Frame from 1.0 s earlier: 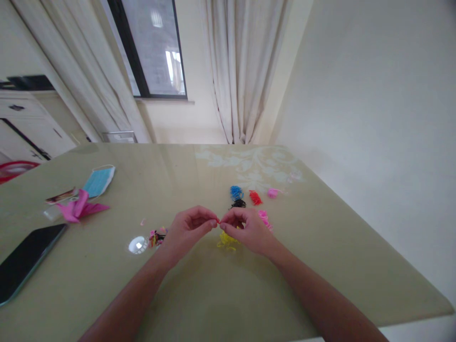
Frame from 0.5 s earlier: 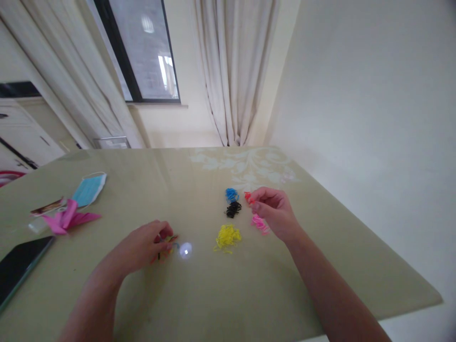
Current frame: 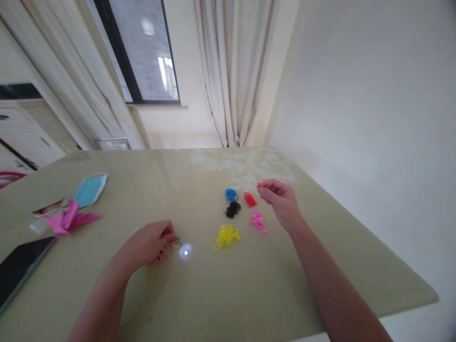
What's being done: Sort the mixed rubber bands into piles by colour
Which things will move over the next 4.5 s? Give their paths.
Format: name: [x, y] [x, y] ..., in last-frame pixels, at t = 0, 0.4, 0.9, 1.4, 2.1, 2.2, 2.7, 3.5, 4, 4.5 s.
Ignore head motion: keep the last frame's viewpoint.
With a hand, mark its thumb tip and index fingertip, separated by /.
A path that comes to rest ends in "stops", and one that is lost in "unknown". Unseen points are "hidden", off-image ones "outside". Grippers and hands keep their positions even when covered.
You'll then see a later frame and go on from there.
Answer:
red rubber band: [259, 185] [253, 196] hidden hidden hidden hidden hidden hidden hidden hidden
blue rubber band: hidden hidden hidden hidden [215, 226] [215, 225] [226, 205] [231, 190] hidden hidden
red rubber band: hidden hidden hidden hidden hidden hidden hidden hidden [195, 210] [205, 205]
left hand: [175, 234]/[170, 241] [179, 239]/[178, 241] [180, 232]/[181, 235] [186, 217]/[186, 221] [214, 226]/[214, 226] [214, 226]/[214, 226] [191, 222]/[189, 225] [186, 228]/[188, 231] [195, 211]/[195, 208] [197, 214]/[199, 214]
right hand: [258, 190]/[258, 190] [256, 197]/[253, 199] [255, 194]/[252, 196] [241, 199]/[238, 200] [215, 227]/[216, 225] [217, 226]/[216, 224] [227, 205]/[229, 205] [234, 189]/[233, 192] [208, 203]/[211, 202] [209, 206]/[211, 209]

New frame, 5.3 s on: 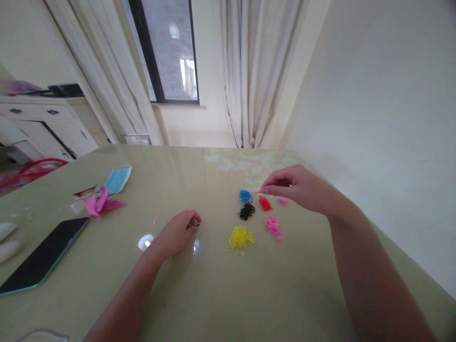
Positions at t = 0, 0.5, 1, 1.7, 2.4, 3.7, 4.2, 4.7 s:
black rubber band: hidden hidden hidden [229, 190] [248, 189] hidden hidden hidden
yellow rubber band: hidden hidden hidden hidden hidden [213, 216] [237, 235] hidden
left hand: [193, 227]/[199, 225] [201, 215]/[205, 216] [209, 214]/[208, 211] [211, 214]/[209, 212] [200, 224]/[201, 227] [213, 218]/[209, 219] [235, 233]/[236, 235] [199, 225]/[198, 212]
right hand: [261, 190]/[264, 196] [263, 194]/[262, 196] [246, 189]/[245, 192] [233, 194]/[234, 197] [254, 190]/[256, 194] [227, 221]/[225, 225] [245, 204]/[244, 207] [247, 209]/[244, 211]

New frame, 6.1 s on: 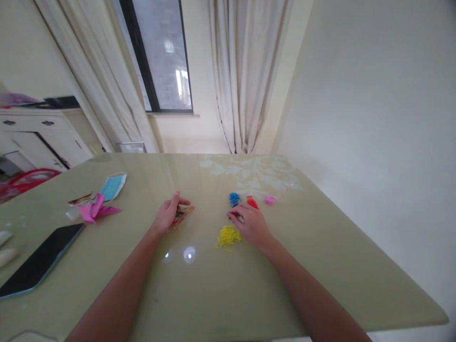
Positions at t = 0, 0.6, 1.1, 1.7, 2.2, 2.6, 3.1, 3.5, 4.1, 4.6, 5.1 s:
red rubber band: hidden hidden hidden [221, 220] [225, 218] [226, 220] [226, 217] [247, 201] [255, 200] hidden hidden
yellow rubber band: hidden hidden hidden hidden hidden hidden hidden hidden hidden [205, 208] [223, 218]
red rubber band: hidden hidden hidden hidden hidden hidden hidden hidden hidden [207, 207] [221, 217]
left hand: [179, 192]/[187, 205] [192, 205]/[195, 206] [196, 202]/[197, 203] [222, 217]/[220, 217] [223, 221]/[223, 220] [223, 223]/[225, 222] [222, 222]/[222, 217] [200, 217]/[203, 210] [198, 211]/[203, 213] [206, 204]/[207, 200] [221, 216]/[223, 215]
right hand: [231, 215]/[229, 217] [237, 211]/[235, 213] [234, 214]/[232, 216] [228, 215]/[226, 217] [227, 217]/[227, 222] [227, 218]/[228, 224] [230, 217]/[227, 219] [250, 203]/[245, 204] [258, 202]/[254, 202] [253, 199]/[249, 200] [224, 221]/[222, 217]

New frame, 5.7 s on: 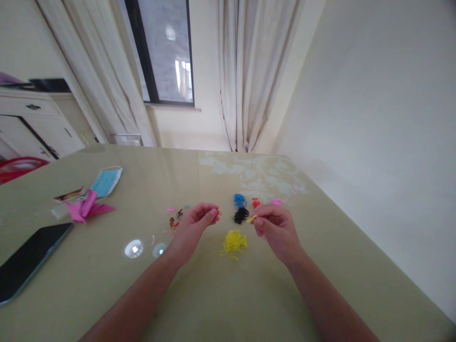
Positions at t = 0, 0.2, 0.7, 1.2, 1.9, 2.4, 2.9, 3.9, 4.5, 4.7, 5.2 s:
yellow rubber band: [252, 219] [249, 220] [234, 230] hidden hidden hidden hidden hidden hidden hidden hidden
red rubber band: [219, 214] [220, 215] [225, 218] [232, 224] [252, 199] hidden hidden hidden hidden hidden hidden
pink rubber band: hidden hidden hidden hidden hidden hidden hidden [232, 225] [259, 215] [266, 219] hidden
left hand: [217, 210]/[217, 209] [219, 212]/[219, 210] [224, 217]/[223, 215] [230, 225]/[228, 224] [249, 198]/[250, 197] [190, 208]/[191, 204] [194, 207]/[195, 209] [233, 229]/[232, 226] [187, 216]/[190, 216] [188, 214]/[190, 218] [199, 202]/[201, 203]
right hand: [253, 219]/[252, 218] [248, 222]/[248, 220] [234, 230]/[232, 229] [250, 206]/[249, 208] [266, 193]/[262, 195] [259, 197]/[256, 199] [254, 202]/[252, 204] [235, 225]/[234, 227] [260, 214]/[260, 219] [265, 217]/[268, 224] [257, 209]/[259, 216]

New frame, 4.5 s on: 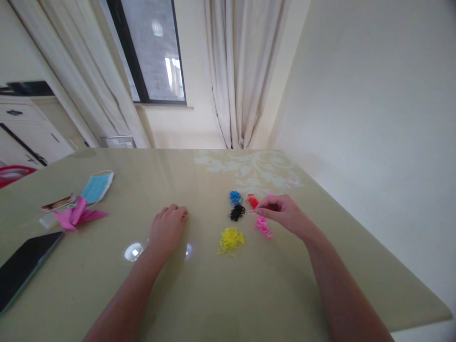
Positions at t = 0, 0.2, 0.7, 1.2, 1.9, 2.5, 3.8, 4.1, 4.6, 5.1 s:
yellow rubber band: hidden hidden hidden [227, 220] [236, 234] hidden hidden hidden hidden hidden
blue rubber band: hidden hidden hidden hidden hidden [205, 208] [245, 200] [239, 196] hidden hidden
pink rubber band: hidden hidden hidden hidden hidden hidden hidden hidden [219, 219] [233, 216]
left hand: [183, 217]/[186, 216] [185, 215]/[186, 218] [195, 202]/[196, 202] [222, 217]/[224, 219] [183, 211]/[185, 214] [205, 207]/[204, 207] [183, 210]/[185, 213] [184, 205]/[186, 207] [218, 213]/[217, 213] [200, 211]/[201, 212]
right hand: [255, 210]/[257, 215] [262, 213]/[265, 219] [253, 205]/[255, 212] [232, 219]/[233, 222] [236, 237]/[239, 241] [229, 229]/[234, 231] [246, 198]/[246, 201] [239, 194]/[241, 199] [225, 218]/[226, 214] [234, 215]/[233, 217]

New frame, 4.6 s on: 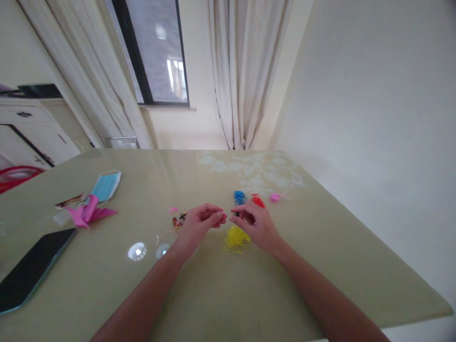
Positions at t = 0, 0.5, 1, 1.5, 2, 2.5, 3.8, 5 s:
pink rubber band: [225, 218] [239, 214] [262, 212] hidden hidden hidden hidden hidden
yellow rubber band: hidden hidden hidden hidden hidden [225, 218] [240, 236] hidden
left hand: [225, 211]/[222, 212] [206, 209]/[206, 211] [189, 212]/[193, 214] [188, 210]/[194, 210] [191, 208]/[194, 210] [223, 218]/[223, 218] [193, 212]/[195, 214] [230, 225]/[231, 223]
right hand: [231, 216]/[231, 213] [240, 212]/[239, 215] [260, 211]/[261, 215] [268, 215]/[271, 220] [269, 208]/[270, 213] [229, 220]/[229, 217] [240, 235]/[242, 235] [232, 223]/[232, 223]

